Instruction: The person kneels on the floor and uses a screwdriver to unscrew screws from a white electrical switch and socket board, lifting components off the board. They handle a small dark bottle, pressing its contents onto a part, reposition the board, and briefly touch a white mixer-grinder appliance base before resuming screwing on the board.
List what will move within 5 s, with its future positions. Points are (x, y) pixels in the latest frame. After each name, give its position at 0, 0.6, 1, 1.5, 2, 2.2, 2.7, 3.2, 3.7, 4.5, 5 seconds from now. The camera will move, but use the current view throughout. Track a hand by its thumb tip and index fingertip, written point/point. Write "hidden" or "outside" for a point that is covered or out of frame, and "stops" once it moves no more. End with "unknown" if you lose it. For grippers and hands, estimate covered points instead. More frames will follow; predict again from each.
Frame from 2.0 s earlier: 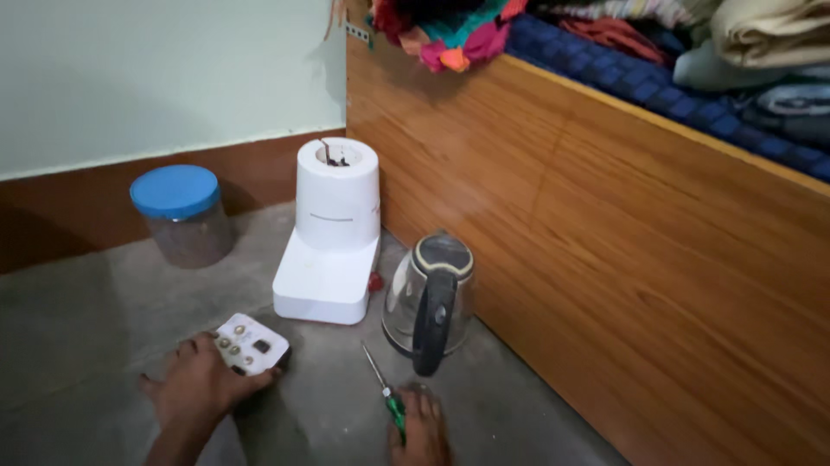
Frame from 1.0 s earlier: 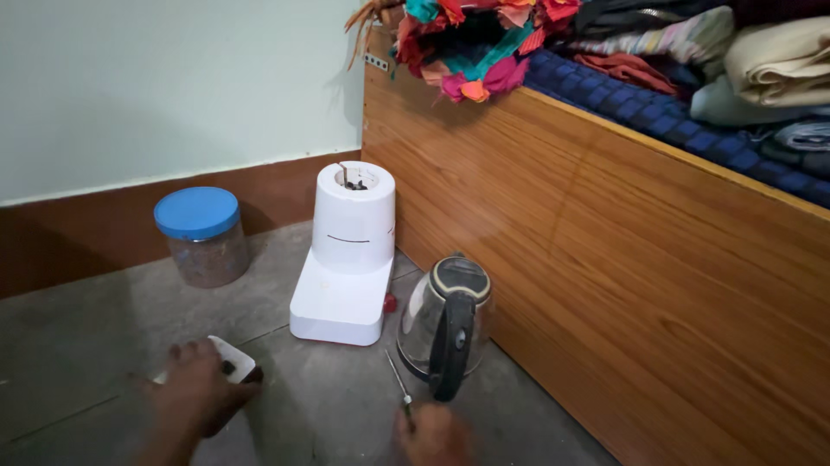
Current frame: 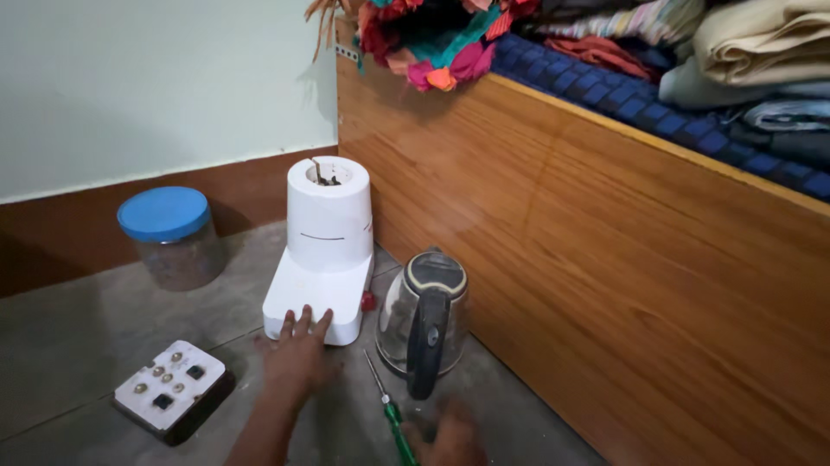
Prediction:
white mixer-grinder base: (323, 252) (323, 252) (323, 252) (321, 245) (318, 244) (319, 252) (315, 292) (310, 363) (312, 394) (302, 407) (315, 348)
left hand: (335, 373)/(328, 312) (329, 374)/(323, 316) (353, 333)/(306, 284) (356, 318)/(308, 269) (353, 320)/(309, 270) (356, 332)/(311, 279) (362, 377)/(313, 320) (348, 463)/(303, 384) outside/(298, 427) outside/(295, 417) (363, 440)/(320, 365)
right hand: (405, 423)/(444, 393) (414, 444)/(437, 409) (423, 453)/(446, 425) (425, 448)/(446, 426) (426, 445)/(446, 427) (425, 442)/(446, 425) (432, 442)/(454, 425) (430, 459)/(457, 439) (329, 413)/(394, 335) (302, 360)/(322, 280) (337, 307)/(338, 246)

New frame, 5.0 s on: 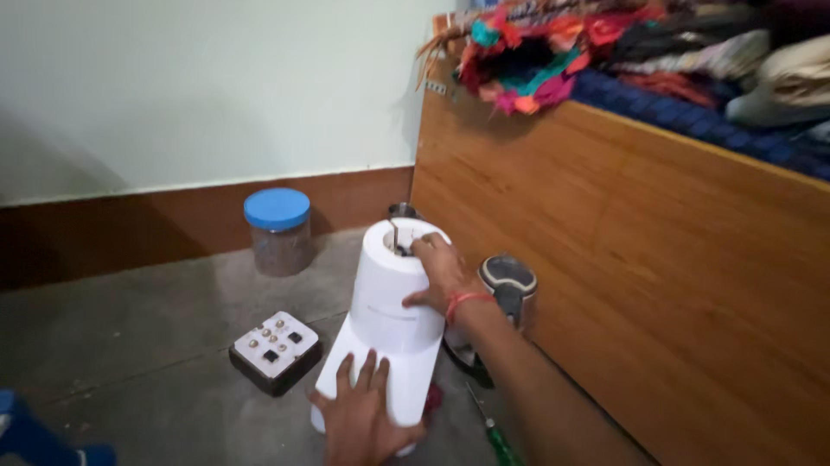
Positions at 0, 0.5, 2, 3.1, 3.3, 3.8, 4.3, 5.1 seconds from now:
white switch and socket board: (276, 349) (276, 349) outside stops
green-handled screwdriver: (493, 431) (493, 431) (453, 399) (408, 394) (405, 392) (396, 390) (394, 391) (362, 421)
white mixer-grinder base: (393, 329) (387, 295) stops
left hand: (418, 435)/(382, 360) (359, 328)/(324, 305) outside/(344, 391) outside/(354, 435) outside/(355, 432) outside/(355, 430) outside/(356, 430) outside/(357, 422)
right hand: (405, 304)/(410, 250) (398, 269)/(410, 227) (479, 416)/(481, 404) (406, 393)/(414, 372) (401, 388)/(412, 368) (388, 384)/(404, 358) (382, 383)/(401, 357) (373, 406)/(373, 385)

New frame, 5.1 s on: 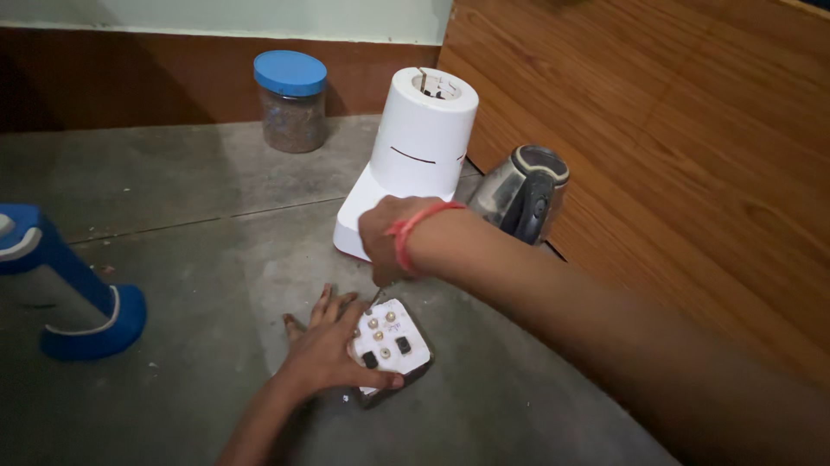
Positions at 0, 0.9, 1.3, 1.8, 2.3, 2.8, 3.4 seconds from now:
green-handled screwdriver: (377, 295) (383, 291) (395, 278) (403, 283) (410, 288) (408, 292) (408, 284)
right hand: (392, 280)/(390, 263) (402, 283)/(403, 275) (400, 288)/(401, 271) (398, 292)/(406, 271) (402, 280)/(429, 292) (411, 289)/(435, 292) (401, 276)/(428, 285)

